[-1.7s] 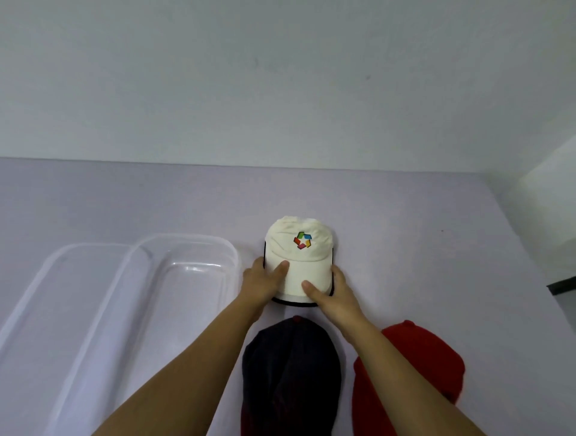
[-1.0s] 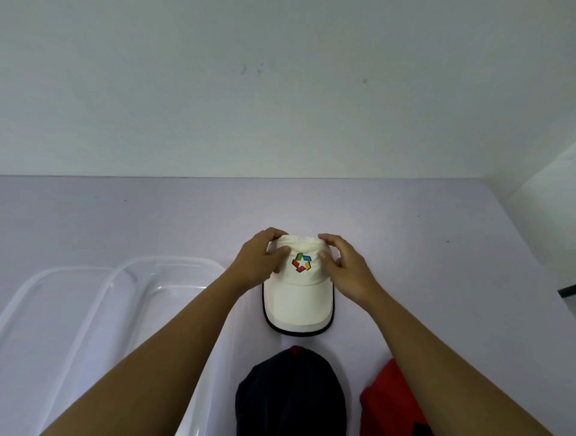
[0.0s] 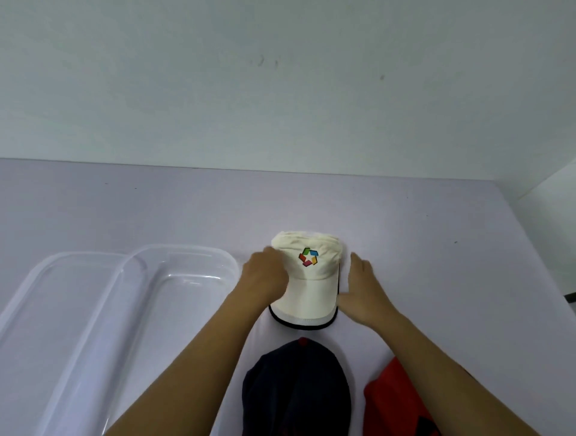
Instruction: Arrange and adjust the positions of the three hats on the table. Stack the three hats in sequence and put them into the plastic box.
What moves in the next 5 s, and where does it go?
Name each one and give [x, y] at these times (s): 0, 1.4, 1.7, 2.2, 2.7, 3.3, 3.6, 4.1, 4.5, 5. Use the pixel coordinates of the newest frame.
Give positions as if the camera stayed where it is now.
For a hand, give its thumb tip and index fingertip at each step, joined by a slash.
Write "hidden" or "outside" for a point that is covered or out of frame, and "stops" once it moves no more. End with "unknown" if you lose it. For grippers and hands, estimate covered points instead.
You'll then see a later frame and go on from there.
navy cap with maroon brim: [296, 396] [296, 396] [296, 396] [296, 396] [296, 396] [293, 408] [292, 407] [298, 408] [298, 409] [313, 391]
left hand: [270, 264]/[270, 256] [298, 325]/[282, 261] [292, 297]/[283, 246] [292, 228]/[288, 231] [288, 258]/[282, 240] [272, 342]/[277, 370] [281, 339]/[281, 354] [273, 331]/[275, 364] [302, 337]/[290, 361] [331, 380]/[333, 377]
right hand: [333, 292]/[342, 252] [313, 330]/[338, 264] [334, 321]/[343, 257] [318, 242]/[324, 230] [339, 280]/[336, 264] [306, 342]/[302, 350] [313, 335]/[308, 356] [313, 331]/[301, 340] [316, 328]/[308, 344] [365, 301]/[337, 308]

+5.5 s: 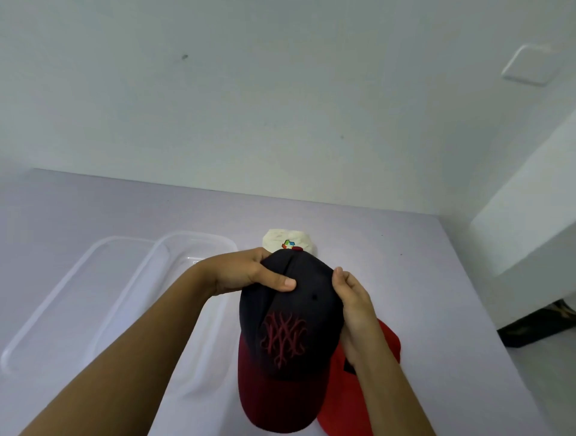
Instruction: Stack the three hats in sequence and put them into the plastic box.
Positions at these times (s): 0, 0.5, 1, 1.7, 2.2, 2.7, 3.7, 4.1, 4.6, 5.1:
navy cap with maroon brim: [287, 338] [294, 357] [223, 326] [168, 323] [166, 332] [173, 328] stops
red cap with black patch: [351, 386] [351, 386] [351, 386] [351, 386] [351, 386] [351, 386] [357, 380] [339, 353] [204, 243] [140, 214]
left hand: [295, 290]/[300, 291] [298, 265]/[286, 294] [212, 263]/[215, 259] [160, 275]/[165, 271] [165, 287]/[162, 286] [173, 267]/[178, 240] [363, 355]/[358, 332] [342, 325]/[351, 316] [197, 227]/[211, 215] [137, 202]/[144, 189]
right hand: [330, 268]/[317, 281] [332, 283]/[312, 284] [255, 250]/[242, 254] [192, 265]/[195, 285] [200, 278]/[212, 268] [216, 298]/[235, 278] [368, 369]/[378, 333] [348, 347]/[364, 307] [221, 280]/[272, 246] [148, 304]/[202, 266]

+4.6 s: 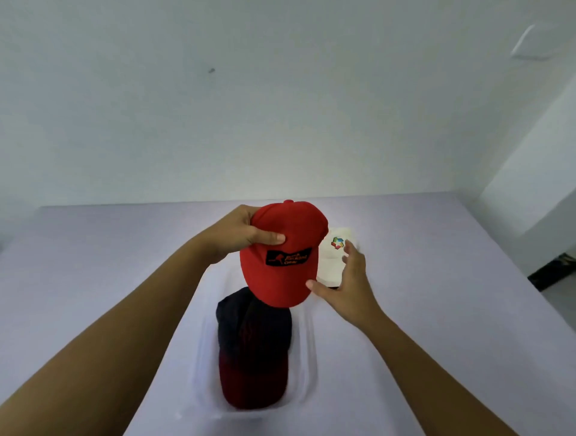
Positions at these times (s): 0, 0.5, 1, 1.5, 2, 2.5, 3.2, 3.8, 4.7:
navy cap with maroon brim: [254, 346] [254, 346] [237, 345] [233, 351] [244, 352] [246, 351] [252, 352] stops
red cap with black patch: [283, 253] [213, 236] [219, 228] [244, 283] [249, 284] [250, 279] [269, 286] stops
left hand: [281, 239]/[287, 225] [210, 224]/[216, 210] [212, 219]/[216, 205] [239, 275]/[244, 276] [240, 285]/[246, 290] [234, 267]/[229, 263] [245, 235]/[245, 222] [330, 235]/[314, 221] [335, 228]/[332, 230]
right hand: [301, 286]/[336, 245] [227, 322]/[261, 276] [222, 338]/[243, 274] [217, 351]/[237, 279] [230, 331]/[277, 264] [230, 318]/[274, 265] [279, 268]/[300, 247] [320, 276]/[350, 254] [330, 273]/[362, 256]

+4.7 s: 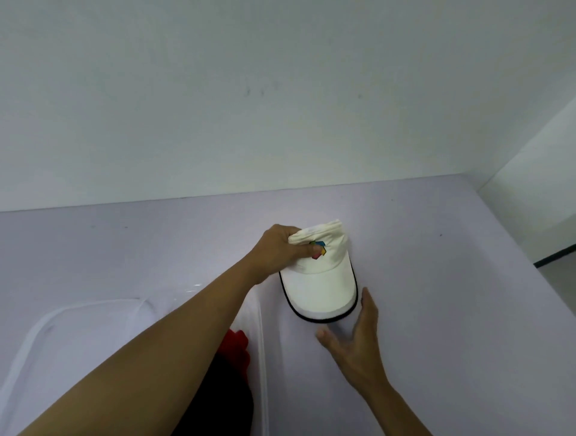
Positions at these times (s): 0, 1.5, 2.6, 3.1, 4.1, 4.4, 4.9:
white cap with colorful star logo: [320, 271] [160, 320] [187, 314] [193, 314] [179, 306] stops
navy cap with maroon brim: [219, 405] outside outside outside outside outside outside
red cap with black patch: [235, 349] [145, 379] [161, 369] [161, 369] [161, 350] [172, 343] [172, 343]
left hand: [322, 252]/[318, 254] [142, 333]/[157, 318] [175, 331]/[164, 338] [185, 323]/[175, 327] [151, 319]/[148, 325] [123, 320]/[133, 312] [157, 398]/[158, 358]
right hand: [315, 333]/[361, 286] outside/[156, 349] [199, 347]/[196, 309] [202, 312]/[231, 299] [182, 338]/[201, 325] [188, 327]/[196, 297] [200, 338]/[211, 312]

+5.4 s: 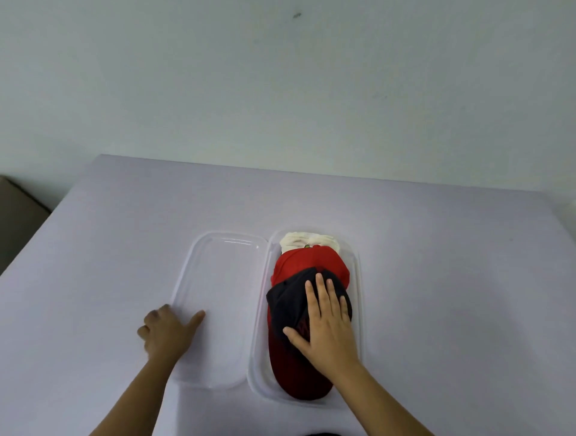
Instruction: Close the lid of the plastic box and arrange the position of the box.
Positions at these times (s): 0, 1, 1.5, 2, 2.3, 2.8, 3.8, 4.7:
clear plastic lid: [218, 308] [305, 299] [307, 313] [308, 317] [309, 317] [309, 312] stops
left hand: [204, 314]/[165, 315] [265, 276]/[248, 251] [276, 289]/[258, 264] [279, 290]/[264, 266] [277, 291]/[261, 267] [272, 253]/[266, 258] [283, 229]/[277, 226] [284, 232]/[271, 231]
right hand: [286, 326]/[310, 284] [353, 285]/[367, 269] [352, 305]/[364, 291] [354, 310]/[370, 290] [353, 305]/[367, 289] [345, 301]/[362, 287] [346, 300]/[363, 287] [351, 235]/[354, 242]

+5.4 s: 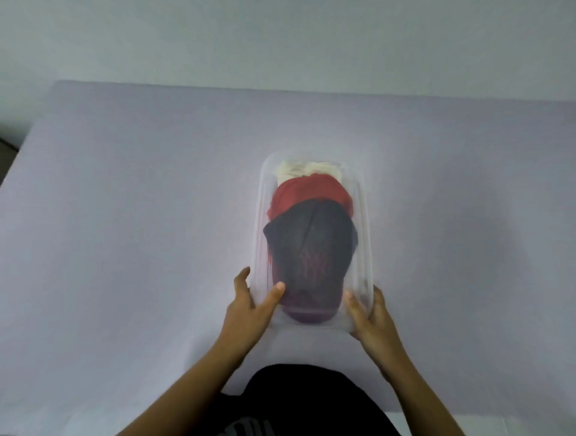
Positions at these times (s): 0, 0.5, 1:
white cap with colorful star logo: [309, 170] [343, 91] [341, 63]
navy cap with maroon brim: [311, 259] [336, 184] [333, 149]
red cap with black patch: [310, 190] [341, 113] [339, 85]
clear plastic box: [311, 242] [338, 173] [334, 139]
clear plastic lid: [311, 237] [340, 164] [338, 129]
left hand: [279, 281]/[254, 265] [307, 190]/[284, 184] [309, 153]/[285, 153]
right hand: [347, 286]/[362, 277] [374, 204]/[383, 199] [369, 162]/[379, 161]

